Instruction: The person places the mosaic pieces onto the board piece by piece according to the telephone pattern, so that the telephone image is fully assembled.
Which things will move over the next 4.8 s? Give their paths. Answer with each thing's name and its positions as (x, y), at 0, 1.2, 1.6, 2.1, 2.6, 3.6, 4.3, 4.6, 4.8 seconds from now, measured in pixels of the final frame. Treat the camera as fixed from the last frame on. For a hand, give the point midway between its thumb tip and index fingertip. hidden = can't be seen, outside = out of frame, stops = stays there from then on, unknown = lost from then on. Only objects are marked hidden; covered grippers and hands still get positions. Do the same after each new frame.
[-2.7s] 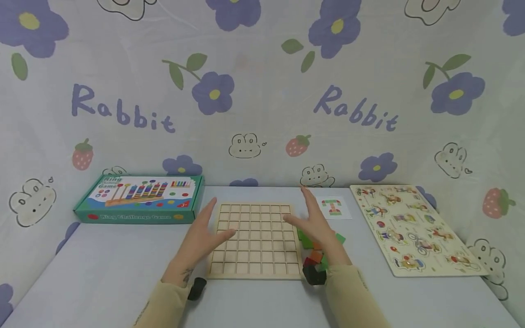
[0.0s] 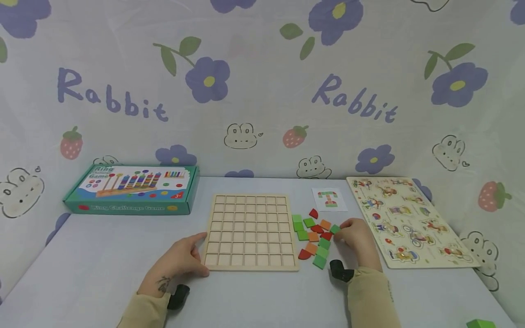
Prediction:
green square tile: (335, 229) (281, 212) (275, 214) stops
red quarter-circle tile: (313, 213) (313, 213) (313, 213) (313, 213) (313, 213) (314, 215) (313, 214) (303, 211) (296, 209)
right hand: (336, 228) (286, 207) (279, 209) (277, 211) (277, 211) (314, 206) stops

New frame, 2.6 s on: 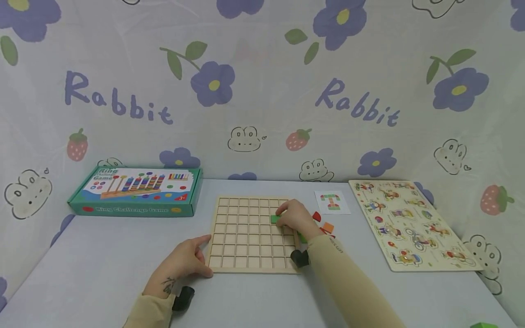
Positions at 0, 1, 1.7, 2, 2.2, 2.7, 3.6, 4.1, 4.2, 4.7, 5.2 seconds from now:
red quarter-circle tile: (317, 217) (317, 217) (315, 217) (306, 214) (299, 211) (283, 206) (273, 210) stops
right hand: (280, 214) (316, 209) (315, 213) (315, 213) (313, 211) (287, 200) (277, 204) (294, 198) (304, 202) (329, 239) (326, 256)

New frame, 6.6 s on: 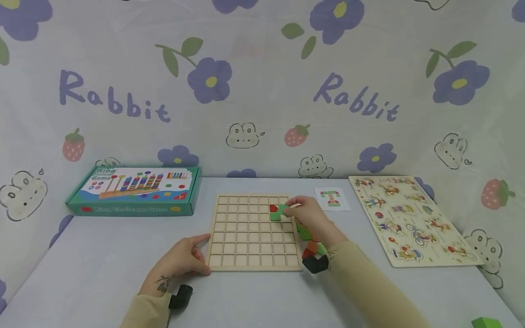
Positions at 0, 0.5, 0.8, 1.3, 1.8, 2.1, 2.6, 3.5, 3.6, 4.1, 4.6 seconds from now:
green square tile: (281, 210) (266, 204) (264, 207) stops
green square tile: (327, 243) (327, 243) (327, 243) (327, 243) (327, 243) (327, 243) (327, 243) (327, 245) (327, 246) (291, 214) (257, 205)
right hand: (287, 204) (272, 198) (270, 200) (274, 201) (271, 198) (286, 202) (325, 227) unknown

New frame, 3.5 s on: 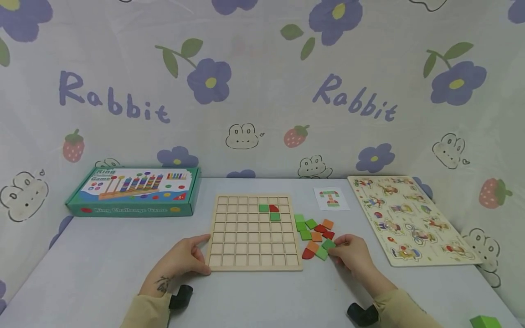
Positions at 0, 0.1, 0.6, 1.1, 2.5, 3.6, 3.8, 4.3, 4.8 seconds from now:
green square tile: (327, 245) (327, 245) (291, 214) (257, 206) (253, 209) stops
light green square tile: (322, 253) (322, 253) (322, 253) (322, 253) (322, 253) (322, 253) (321, 255) (321, 258) (310, 224)

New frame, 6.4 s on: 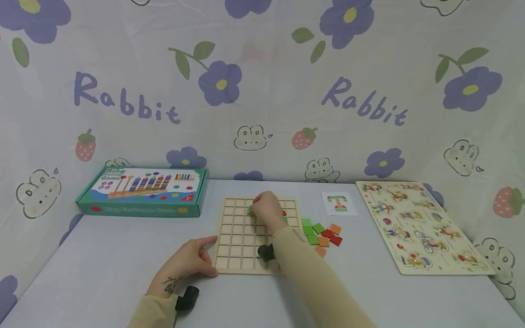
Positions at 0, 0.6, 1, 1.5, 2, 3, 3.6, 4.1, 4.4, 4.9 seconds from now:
red quarter-circle tile: (336, 241) (336, 241) (336, 241) (336, 241) (336, 240) (335, 240) (333, 232) (294, 206) (269, 196) (245, 201)
right hand: (257, 202) (260, 205) (260, 206) (264, 199) (303, 192) (335, 233) (331, 230) (299, 203) (276, 194) (253, 197)

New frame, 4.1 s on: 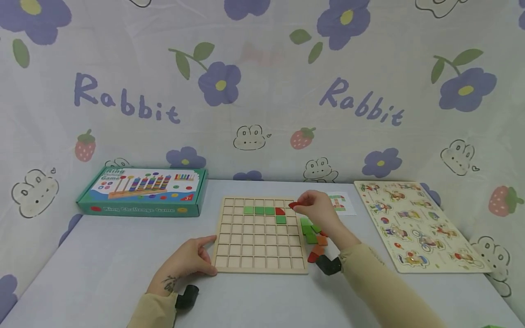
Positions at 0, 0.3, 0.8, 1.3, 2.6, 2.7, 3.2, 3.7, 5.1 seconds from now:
red quarter-circle tile: (293, 205) (268, 195) (244, 200) (238, 207) stops
right hand: (297, 203) (275, 193) (252, 196) (246, 202) (244, 205) (245, 204) (277, 193) (315, 208) (318, 224)

